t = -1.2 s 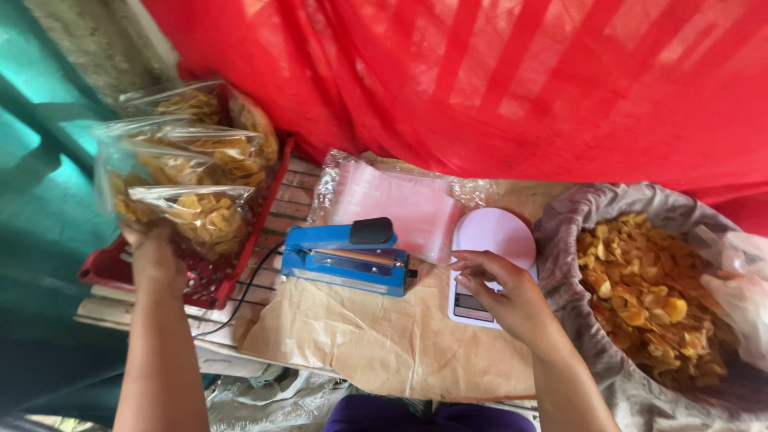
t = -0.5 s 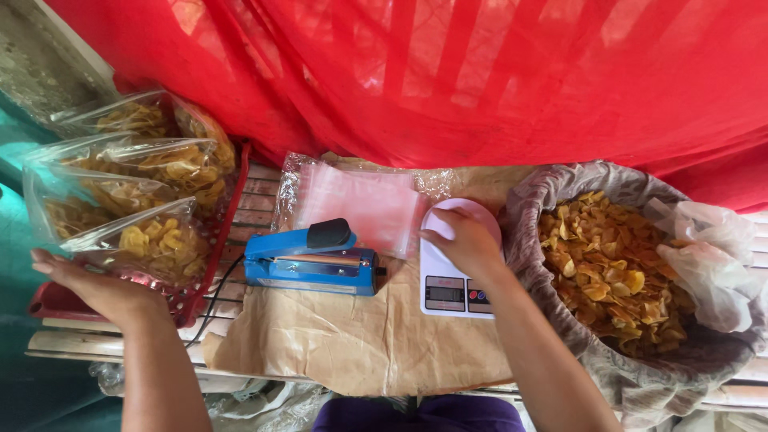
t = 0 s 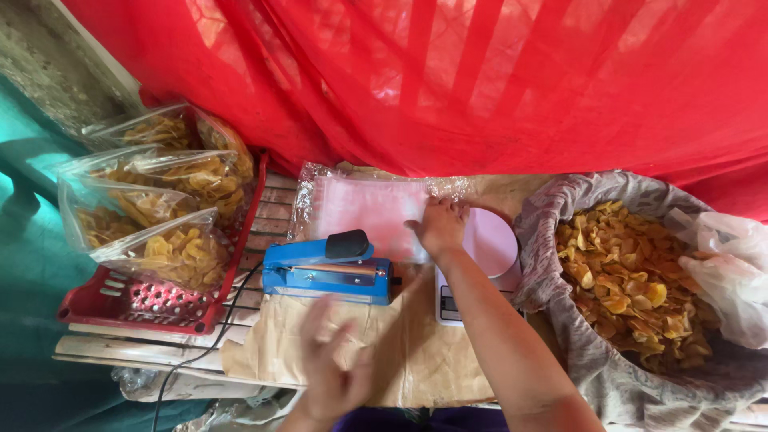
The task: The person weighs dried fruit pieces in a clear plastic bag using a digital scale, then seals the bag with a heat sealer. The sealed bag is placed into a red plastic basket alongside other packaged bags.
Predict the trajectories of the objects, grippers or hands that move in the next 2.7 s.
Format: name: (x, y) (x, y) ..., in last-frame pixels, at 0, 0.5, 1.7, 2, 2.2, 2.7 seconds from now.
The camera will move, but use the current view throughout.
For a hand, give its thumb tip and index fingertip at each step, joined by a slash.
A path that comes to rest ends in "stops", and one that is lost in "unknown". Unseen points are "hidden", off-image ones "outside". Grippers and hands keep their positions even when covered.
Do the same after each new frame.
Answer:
empty clear plastic bag: hidden hidden (403, 209) (412, 201) (423, 188) (404, 164)
left hand: (366, 342)/(349, 317) (436, 243)/(415, 215) (426, 208)/(415, 216) (417, 198)/(417, 203) (457, 200)/(452, 198) (435, 179)/(434, 174)
right hand: (407, 226)/(435, 197) (455, 203)/(455, 199) (464, 205)/(462, 201) (462, 200)/(457, 190) (461, 195)/(458, 177) (448, 193)/(456, 171)

